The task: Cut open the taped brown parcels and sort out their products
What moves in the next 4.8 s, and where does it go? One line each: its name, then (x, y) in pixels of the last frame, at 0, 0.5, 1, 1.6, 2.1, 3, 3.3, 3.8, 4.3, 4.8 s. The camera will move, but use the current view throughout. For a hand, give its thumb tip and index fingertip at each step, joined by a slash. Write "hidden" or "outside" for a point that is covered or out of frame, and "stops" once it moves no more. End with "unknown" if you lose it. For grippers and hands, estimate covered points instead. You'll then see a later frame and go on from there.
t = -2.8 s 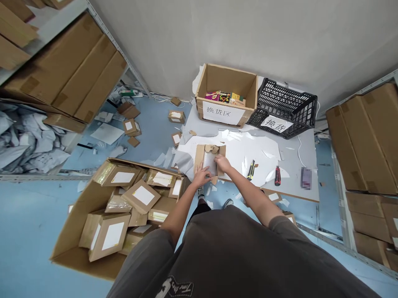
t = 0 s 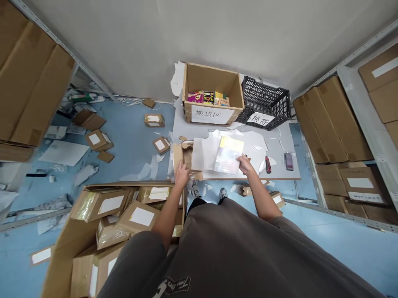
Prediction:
yellow and blue book: (229, 155) (221, 161) (220, 162) (230, 161) (229, 160) (225, 162) stops
white foam wrapping sheet: (215, 155) (216, 159) (214, 161) (219, 160) (218, 159) (218, 165) (218, 165) (234, 161) (230, 163) (230, 163)
left hand: (191, 174)/(191, 174) (211, 178)/(214, 173) (210, 181)/(208, 169) (208, 179)/(202, 169) (209, 181)/(201, 169) (211, 179)/(202, 169) (211, 180)/(202, 170) (210, 175)/(208, 165) (223, 174)/(220, 164) (228, 174)/(226, 165)
right hand: (235, 158)/(233, 154) (225, 160)/(224, 159) (211, 168)/(219, 157) (235, 162)/(233, 159) (217, 169)/(225, 157) (233, 164)/(234, 160) (220, 169)/(222, 161) (258, 162)/(260, 159) (228, 175)/(226, 164) (226, 176)/(225, 165)

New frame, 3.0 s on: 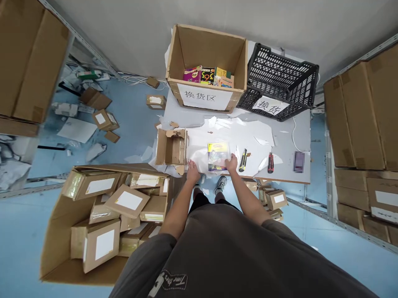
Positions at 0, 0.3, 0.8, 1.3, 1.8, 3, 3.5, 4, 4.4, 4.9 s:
yellow and blue book: (218, 156) (218, 156) (218, 156) (217, 155) (217, 155) (228, 140) (234, 125) (229, 115) (230, 124) (232, 122)
white foam wrapping sheet: (210, 159) (210, 158) (226, 157) (219, 155) stops
left hand: (201, 173)/(193, 161) (201, 174)/(194, 161) (199, 170)/(198, 158) (215, 169)/(213, 157) (220, 170)/(220, 160) (215, 152)/(214, 132) (222, 140)/(213, 116) unknown
right hand: (227, 160)/(230, 155) (212, 164)/(217, 155) (256, 161)/(260, 157) (220, 171)/(220, 158) (219, 171)/(219, 159) (245, 153)/(245, 144) (254, 145)/(256, 134) (239, 149)/(237, 134) (247, 146)/(248, 129) (245, 149)/(251, 129)

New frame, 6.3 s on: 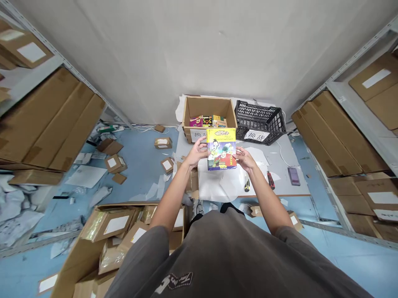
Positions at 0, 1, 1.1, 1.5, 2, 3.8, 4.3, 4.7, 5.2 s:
opened small cardboard box: (191, 180) (191, 180) (191, 180) (191, 180) (191, 180) (191, 178) (196, 178) (224, 177) (333, 223)
yellow and blue book: (221, 149) (217, 121) stops
white foam wrapping sheet: (222, 183) (222, 183) (222, 183) (222, 183) (226, 178) (193, 179) (197, 179) (223, 177) (327, 222)
left hand: (211, 153)/(206, 136) (214, 119)/(209, 109) (214, 122)/(209, 112) (223, 175)/(221, 165) (218, 193)/(219, 187) (187, 197)/(190, 191) (188, 192)/(190, 191) (213, 194)/(216, 192) (310, 226)/(312, 226)
right hand: (233, 155)/(234, 149) (235, 113)/(235, 111) (236, 117)/(236, 114) (242, 165)/(242, 164) (237, 182)/(236, 176) (186, 185)/(189, 184) (203, 199)/(203, 189) (230, 197)/(230, 191) (325, 244)/(328, 240)

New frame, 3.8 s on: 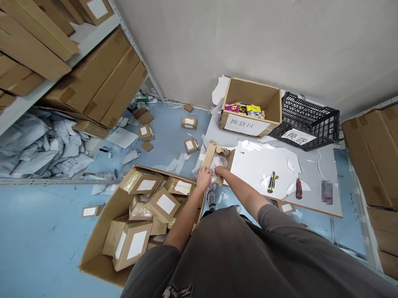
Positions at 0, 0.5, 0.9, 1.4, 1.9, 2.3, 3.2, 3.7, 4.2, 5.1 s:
opened small cardboard box: (217, 162) (222, 163) (251, 170) (365, 253) (351, 276) hidden hidden hidden hidden hidden
white foam wrapping sheet: (218, 163) (221, 164) (251, 170) (360, 251) (346, 273) hidden hidden hidden hidden hidden
taped brown parcel with white label: (134, 244) (134, 244) (134, 244) (134, 244) (134, 244) (134, 244) (134, 244) (139, 238) (123, 239) (254, 175)
left hand: (211, 179)/(214, 174) (211, 174)/(214, 174) (238, 183)/(240, 182) (337, 247)/(338, 247) (344, 253)/(355, 245) (301, 211)/(304, 197) (145, 256)/(127, 255) (146, 245)/(133, 242) (131, 256)/(119, 248) (251, 190)/(250, 179)
right hand: (211, 167)/(214, 167) (224, 185)/(226, 175) (253, 191)/(254, 185) (348, 270)/(352, 266) (362, 280)/(376, 273) (338, 224)/(347, 212) (157, 230)/(142, 222) (151, 231)/(137, 228) (148, 229)/(130, 227) (263, 180)/(258, 171)

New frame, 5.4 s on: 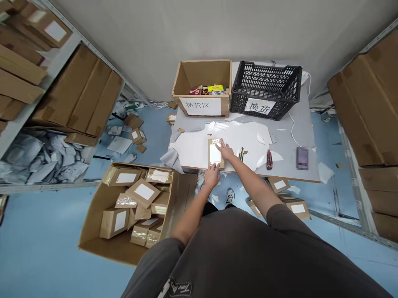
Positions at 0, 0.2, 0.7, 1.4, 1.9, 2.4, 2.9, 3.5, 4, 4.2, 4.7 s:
taped brown parcel with white label: (216, 153) (216, 153) (217, 153) (210, 150) (211, 150) (213, 156) (211, 153) (212, 144) (209, 155) (208, 154) (209, 151)
left hand: (218, 174)/(220, 164) (217, 173)/(219, 163) (215, 171)/(216, 155) (206, 145)/(203, 140) (206, 155)/(205, 146) (207, 160)/(205, 151) (207, 156)/(206, 150) (209, 156)/(208, 146) (203, 148)/(199, 143) (202, 153)/(198, 144) (209, 163)/(206, 144)
right hand: (222, 156)/(215, 146) (222, 156)/(216, 146) (220, 171)/(220, 159) (218, 145)/(220, 138) (216, 155)/(215, 146) (220, 157)/(220, 149) (216, 157)/(215, 149) (216, 156)/(215, 145) (212, 146)/(212, 138) (216, 149)/(216, 141) (244, 155)/(244, 152)

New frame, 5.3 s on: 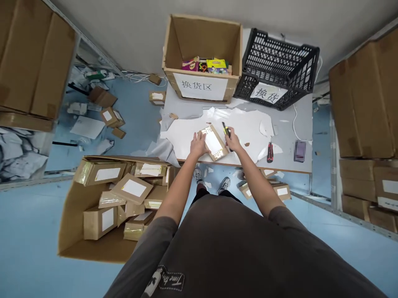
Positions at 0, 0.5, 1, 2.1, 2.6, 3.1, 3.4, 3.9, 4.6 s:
taped brown parcel with white label: (213, 143) (211, 144) (212, 143) (213, 143) (210, 148) stops
yellow and black utility knife: (226, 132) (208, 132) (210, 137) (230, 160) (232, 157) (230, 156) (229, 159) (234, 160) (237, 154)
left hand: (211, 152)/(206, 134) (213, 152)/(207, 132) (212, 151)/(206, 133) (211, 156)/(220, 149) (214, 160)/(220, 152) (215, 160)/(220, 151) (215, 161)/(220, 151) (217, 152)/(221, 145) (218, 151)/(220, 144)
right hand: (226, 135)/(225, 129) (207, 136)/(209, 131) (214, 149)/(214, 140) (232, 165)/(230, 161) (231, 158)/(230, 158) (228, 156)/(229, 158) (226, 159)/(227, 163) (236, 159)/(234, 162) (232, 156)/(232, 152)

